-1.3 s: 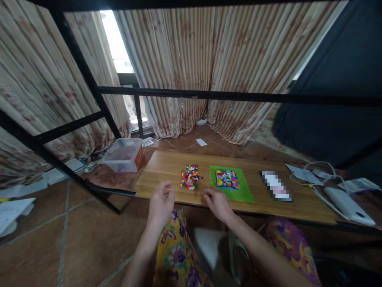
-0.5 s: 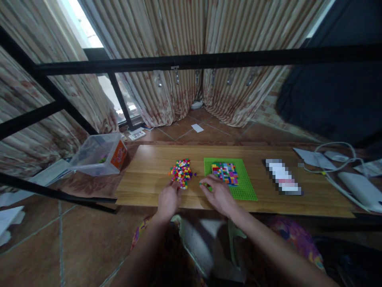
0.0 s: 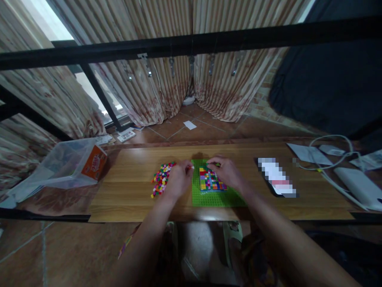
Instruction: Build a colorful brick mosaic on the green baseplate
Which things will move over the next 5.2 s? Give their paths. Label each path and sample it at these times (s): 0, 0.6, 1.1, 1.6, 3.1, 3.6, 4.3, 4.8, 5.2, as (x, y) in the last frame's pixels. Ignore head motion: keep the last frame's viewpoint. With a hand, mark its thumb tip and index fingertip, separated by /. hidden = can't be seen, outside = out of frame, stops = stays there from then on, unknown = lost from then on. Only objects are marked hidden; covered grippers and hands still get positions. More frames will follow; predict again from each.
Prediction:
left hand: (191, 169)/(195, 170) (188, 168)/(193, 169) (188, 168)/(192, 170) (190, 168)/(196, 166) (193, 169)/(198, 169) (195, 174)/(202, 170) (198, 179)/(202, 175) (195, 176)/(199, 169) (198, 169)/(199, 162)
right hand: (209, 165)/(207, 165) (203, 165)/(200, 165) (202, 166)/(199, 167) (203, 166)/(199, 164) (211, 164)/(208, 164) (204, 165)/(203, 164) (203, 166)/(202, 166) (206, 165)/(203, 161) (203, 166)/(199, 164)

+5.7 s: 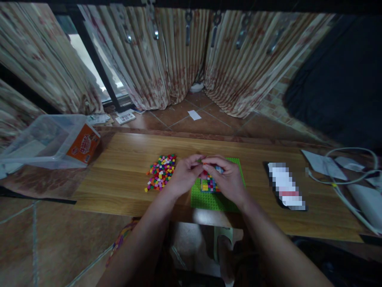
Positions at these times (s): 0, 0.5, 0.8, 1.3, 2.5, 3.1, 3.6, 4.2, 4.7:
green baseplate with brick mosaic: (217, 183) (217, 183) (217, 183) (217, 183) (222, 182) (221, 177) (225, 176) stops
left hand: (209, 167)/(212, 161) (200, 166)/(205, 161) (203, 166)/(209, 165) (204, 165)/(209, 166) (195, 168)/(202, 165) (203, 169)/(209, 163) (152, 150)/(153, 145) (156, 152)/(158, 148) (167, 157)/(171, 155)
right hand: (205, 166)/(201, 164) (214, 163)/(206, 163) (212, 164)/(203, 154) (209, 164)/(203, 153) (225, 153)/(222, 146) (228, 152)/(226, 147) (182, 180)/(178, 173) (173, 181)/(169, 178) (183, 176)/(181, 178)

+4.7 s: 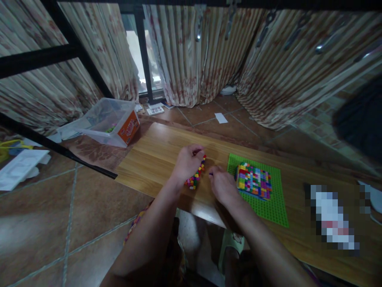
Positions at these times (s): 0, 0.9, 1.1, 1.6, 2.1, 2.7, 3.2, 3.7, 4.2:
handful of purple bricks: hidden (177, 151) (174, 149) (182, 154) hidden hidden (177, 151) (181, 152) (192, 162)
left hand: (203, 153)/(207, 152) (175, 141)/(178, 141) (171, 140)/(174, 140) (179, 143)/(184, 143) (196, 149)/(197, 155) (200, 150)/(197, 159) (181, 144)/(183, 145) (184, 143)/(186, 147) (194, 148)/(197, 157)
right hand: (211, 175)/(209, 176) (208, 160)/(203, 159) (204, 163)/(200, 161) (206, 164)/(205, 166) (210, 164)/(208, 165) (206, 159)/(205, 158) (196, 176)/(192, 175) (198, 178)/(196, 177) (197, 158)/(194, 156)

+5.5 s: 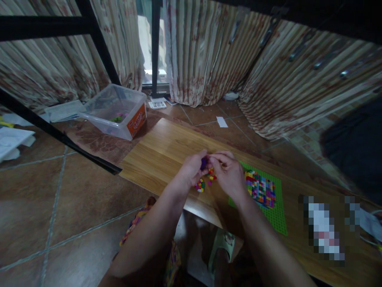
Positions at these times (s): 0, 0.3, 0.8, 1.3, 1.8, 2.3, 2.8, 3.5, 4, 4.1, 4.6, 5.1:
handful of purple bricks: (204, 163) (192, 152) (192, 152) hidden hidden hidden (202, 163) (185, 148) (185, 148) (186, 148) (191, 157) (183, 150)
left hand: (206, 151)/(210, 157) (194, 145)/(196, 147) (195, 144)/(198, 147) (208, 151)/(206, 163) (213, 162)/(208, 171) (212, 166)/(204, 171) (206, 147)/(208, 159) (187, 138)/(190, 145) (188, 138)/(191, 145) (189, 138)/(191, 145) (193, 145)/(196, 149) (184, 141)/(186, 143)
right hand: (214, 158)/(208, 158) (210, 164)/(206, 163) (213, 167)/(207, 166) (214, 161)/(209, 162) (215, 165)/(214, 165) (216, 168)/(215, 166) (206, 162)/(205, 158) (209, 164)/(204, 165) (202, 163)/(200, 161) (202, 164)/(200, 163) (202, 151)/(199, 149) (198, 166)/(194, 165)

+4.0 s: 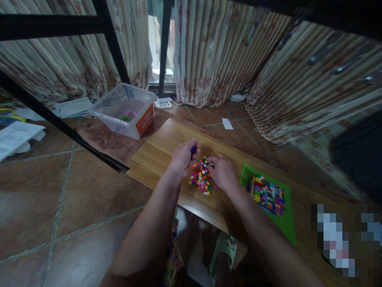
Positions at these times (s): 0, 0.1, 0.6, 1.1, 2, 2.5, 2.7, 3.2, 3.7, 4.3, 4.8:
handful of purple bricks: (194, 149) (195, 150) (199, 159) (191, 151) (195, 152) hidden hidden hidden hidden (250, 176) (251, 177)
left hand: (197, 140)/(200, 147) (198, 139)/(200, 147) (201, 146)/(205, 151) (192, 142)/(195, 145) (199, 145)/(201, 150) (221, 155)/(215, 166) (218, 155)/(213, 166) (215, 162)/(206, 169) (245, 163)/(235, 171) (257, 165)/(257, 176) (254, 166)/(260, 177)
right hand: (208, 166)/(206, 163) (208, 166)/(207, 165) (211, 153)/(207, 152) (204, 168)/(201, 167) (210, 164)/(208, 166) (216, 161)/(211, 162) (218, 161)/(215, 162) (270, 185)/(264, 181) (273, 179)/(274, 165) (270, 178)/(269, 166) (269, 178)/(267, 167)

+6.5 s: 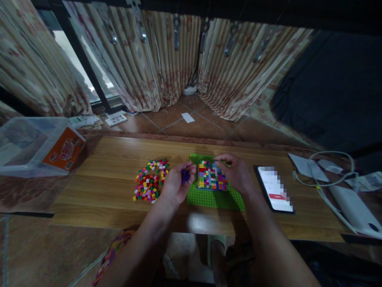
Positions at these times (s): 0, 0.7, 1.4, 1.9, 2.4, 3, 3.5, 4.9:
small purple brick: hidden hidden hidden hidden (192, 172) (216, 163) (210, 165) (210, 163)
left hand: (186, 165)/(190, 163) (187, 165)/(190, 164) (186, 164)/(191, 164) (181, 158)/(193, 162) (179, 156)/(195, 161) (182, 162)/(190, 164) stops
right hand: (217, 160)/(215, 160) (209, 164)/(207, 162) (209, 163)/(206, 162) (216, 159)/(214, 155) (195, 176)/(188, 175) (217, 163)/(214, 162) (212, 166)/(209, 159) (211, 161)/(209, 164)

